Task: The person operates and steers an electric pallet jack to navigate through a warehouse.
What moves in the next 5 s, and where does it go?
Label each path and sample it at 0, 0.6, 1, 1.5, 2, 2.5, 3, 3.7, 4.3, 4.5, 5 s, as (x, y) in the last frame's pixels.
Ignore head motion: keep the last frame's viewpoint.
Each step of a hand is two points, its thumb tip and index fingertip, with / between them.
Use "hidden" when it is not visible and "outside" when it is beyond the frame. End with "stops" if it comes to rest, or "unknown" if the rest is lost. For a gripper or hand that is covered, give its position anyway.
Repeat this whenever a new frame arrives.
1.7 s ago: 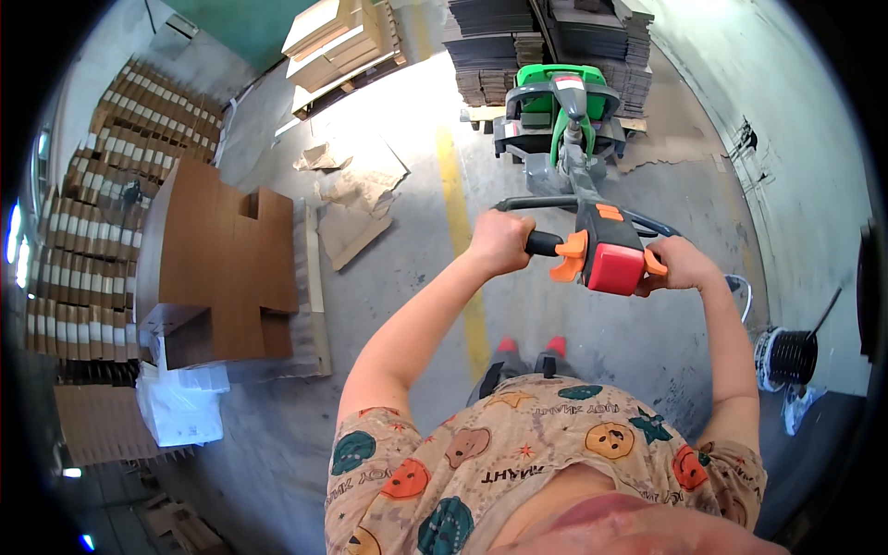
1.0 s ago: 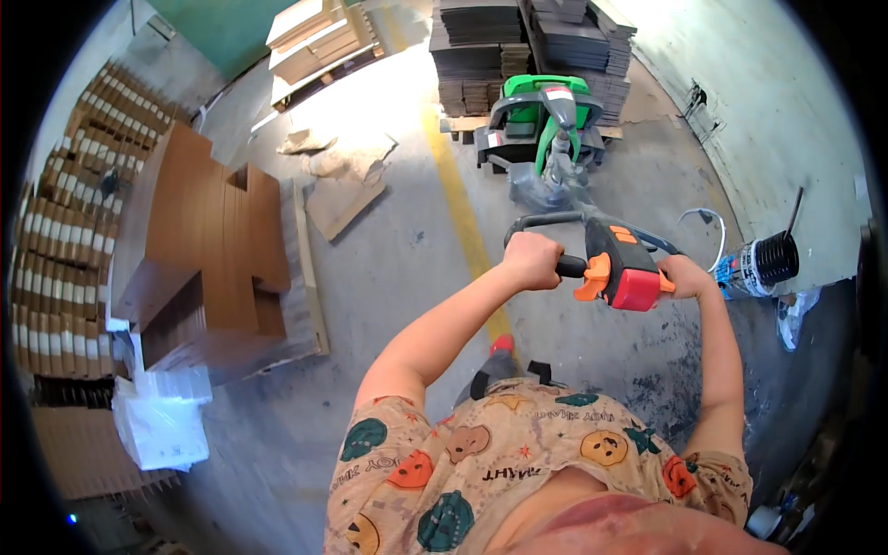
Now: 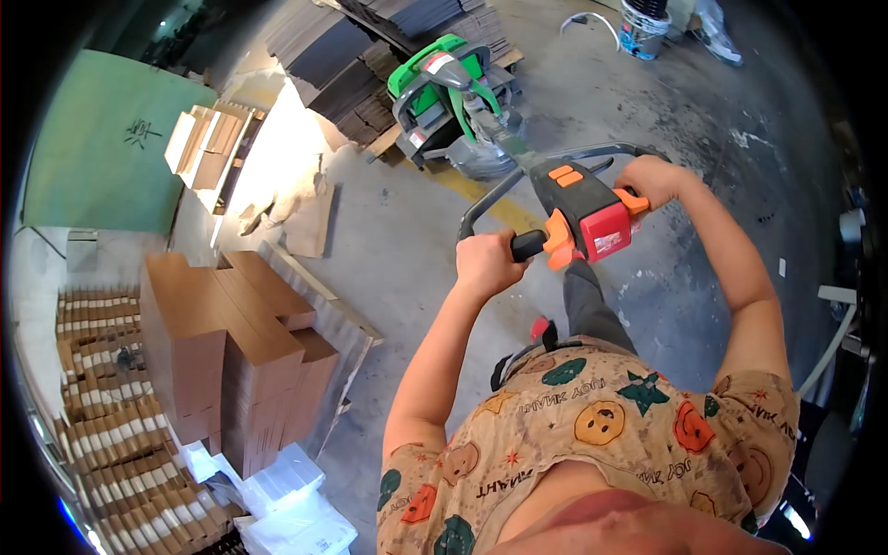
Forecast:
green electric pallet jack: (465, 111) (463, 90) (470, 62) (420, 64) (423, 75) (422, 56) (406, 56) (462, 43) (470, 46) (463, 54) (441, 83)
left hand: (527, 260)/(510, 250) (523, 223)/(506, 215) (518, 208)/(496, 196) (504, 185)/(484, 177) (505, 209)/(488, 199) (494, 185)/(479, 180) (473, 170)/(464, 164) (501, 200)/(491, 186) (499, 195)/(490, 183) (491, 197)/(482, 186) (521, 199)/(511, 197)
right hand: (636, 225)/(631, 199) (631, 186)/(621, 163) (631, 169)/(624, 146) (622, 141)/(619, 123) (627, 159)/(619, 136) (609, 127)/(612, 116) (597, 119)/(602, 110) (623, 146)/(617, 130) (619, 162)/(615, 138) (612, 164)/(606, 140) (612, 146)/(601, 128)

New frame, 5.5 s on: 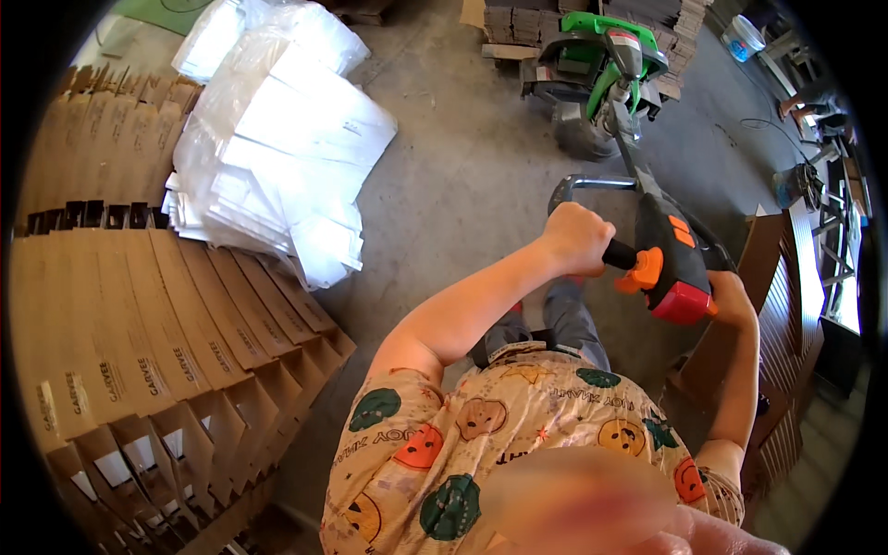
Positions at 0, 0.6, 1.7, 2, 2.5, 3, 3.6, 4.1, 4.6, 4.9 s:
green electric pallet jack: (610, 94) (624, 92) (559, 95) (579, 86) (586, 75) (548, 104) (532, 120) (526, 117) (515, 120) (513, 137)
left hand: (591, 258)/(594, 247) (575, 291)/(568, 279) (594, 316)/(591, 306) (612, 330)/(603, 323) (626, 314)/(621, 303) (585, 304)/(580, 292) (592, 293)/(585, 281) (575, 317)/(565, 304) (556, 333)/(548, 322) (573, 330)/(562, 321)
right hand: (695, 299)/(697, 284) (717, 324)/(726, 300) (719, 282)/(723, 267) (730, 279)/(737, 267) (739, 276)/(740, 258) (711, 273)/(713, 253) (703, 252)/(700, 233) (693, 275)/(689, 256) (681, 278)/(675, 264) (698, 271)/(687, 253)

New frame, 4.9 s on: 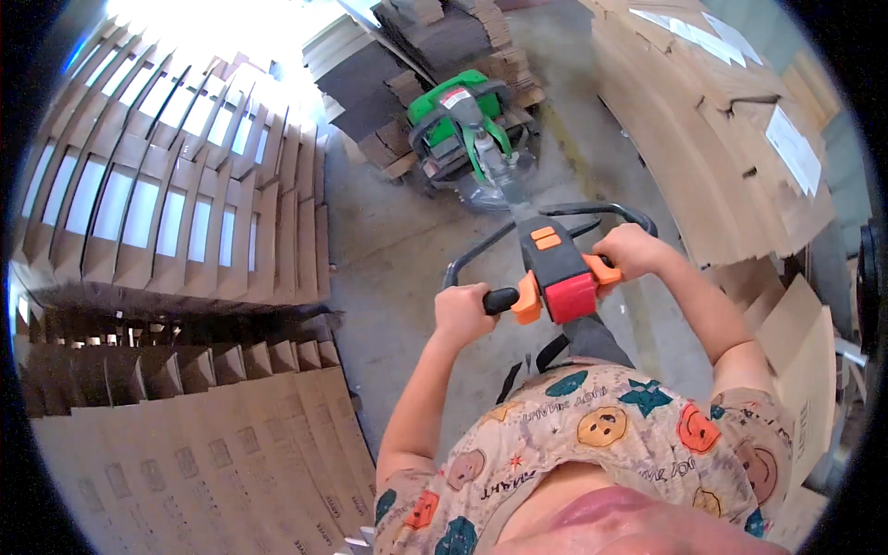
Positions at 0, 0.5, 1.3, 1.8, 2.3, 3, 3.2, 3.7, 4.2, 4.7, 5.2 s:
green electric pallet jack: (475, 142) (469, 142) (476, 179) (457, 242) (441, 256) (419, 282) (410, 298) (413, 289) (409, 303) (407, 308) (414, 327)
left hand: (492, 312)/(483, 303) (492, 328)/(486, 317) (490, 361)/(484, 359) (482, 369)/(479, 366) (486, 389)/(483, 385) (501, 387)/(496, 385) (500, 390)/(495, 388) (504, 403)/(499, 399) (515, 387)/(509, 387) (511, 394)/(504, 389) (510, 400)/(504, 397)
right hand: (612, 277)/(604, 262) (612, 297)/(605, 273) (604, 352)/(609, 315) (590, 361)/(594, 331) (595, 362)/(595, 338) (602, 340)/(600, 315) (600, 346)/(595, 320) (601, 351)/(597, 329) (609, 340)/(603, 311) (605, 347)/(599, 318) (605, 351)/(602, 326)

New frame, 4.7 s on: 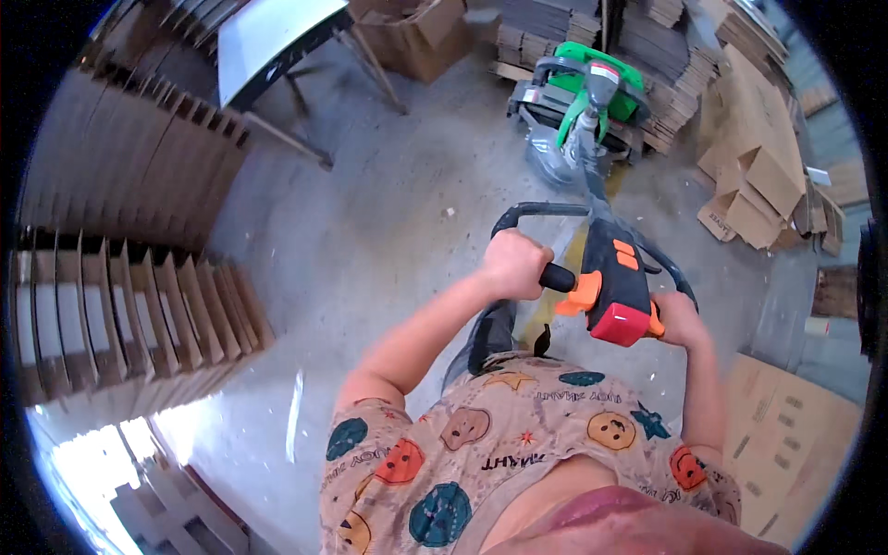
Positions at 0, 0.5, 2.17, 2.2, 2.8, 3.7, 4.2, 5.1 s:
green electric pallet jack: (586, 118) (581, 127) outside outside outside outside outside outside
right hand: (637, 332)/(650, 307) (633, 335)/(648, 314) outside outside outside outside outside outside

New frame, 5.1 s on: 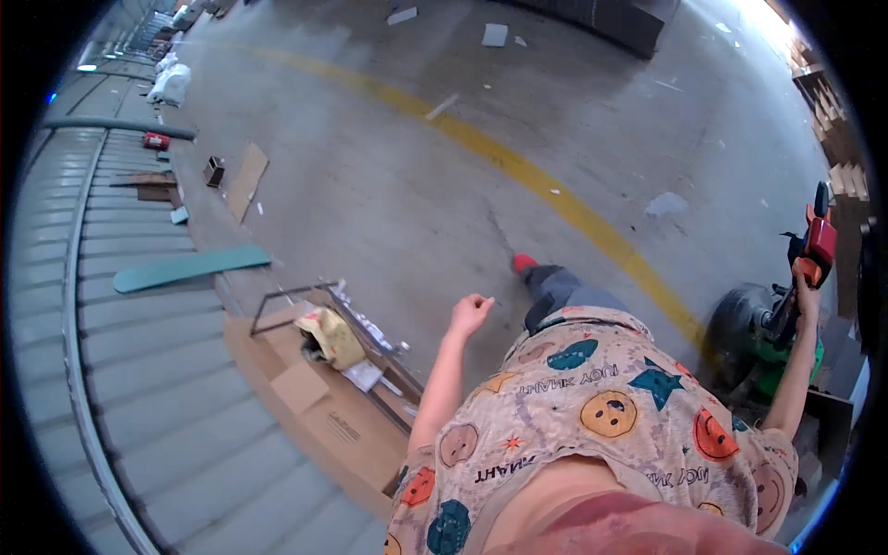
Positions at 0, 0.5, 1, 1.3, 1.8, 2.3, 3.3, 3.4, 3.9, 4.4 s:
green electric pallet jack: (770, 333) (760, 255) (752, 237) (748, 246) (721, 209) (726, 197) outside outside outside outside
left hand: (491, 302)/(482, 308) (390, 325)/(387, 335) (331, 240)/(330, 249) (351, 205)/(349, 214) (352, 307)/(349, 313) (342, 227)/(341, 235) (265, 200)/(262, 207) (256, 165)/(254, 172) (253, 71)/(253, 76) (248, 161)/(247, 168)
right hand: (794, 262)/(793, 284) (754, 169)/(760, 200) (711, 137)/(718, 165) (706, 148)/(711, 175) (697, 150)/(704, 168) (719, 109)/(737, 145) outside outside outside outside

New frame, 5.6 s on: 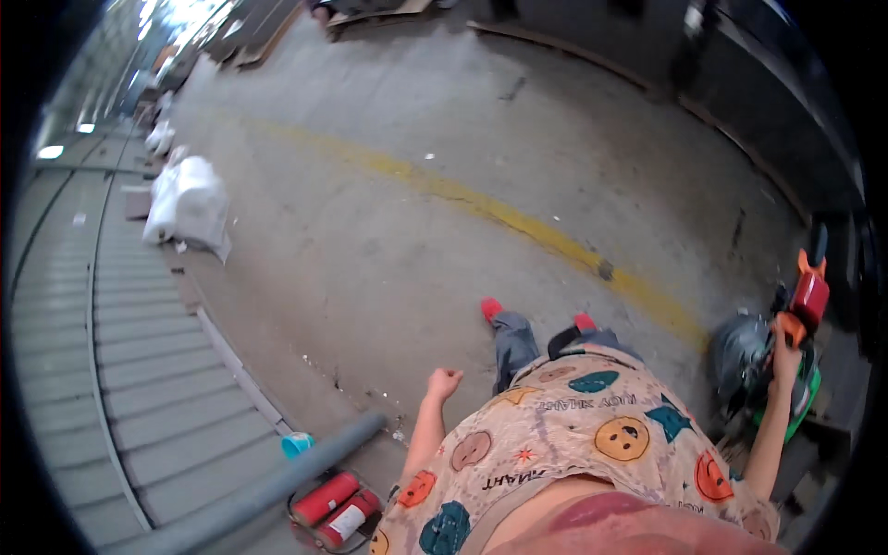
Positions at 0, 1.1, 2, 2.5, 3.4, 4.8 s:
green electric pallet jack: (766, 368) (664, 212) (362, 84) (283, 73) (256, 80) (209, 86)
left hand: (462, 373)/(455, 377) (324, 232)/(324, 237) (257, 178)/(260, 183) (249, 189)/(250, 196) (227, 139)/(230, 143) (203, 139)/(204, 142)
right hand: (776, 323)/(774, 337) (646, 95)/(669, 137) (369, 27)/(383, 38) (293, 46)/(301, 52) (265, 52)/(269, 56) (213, 74)/(217, 76)

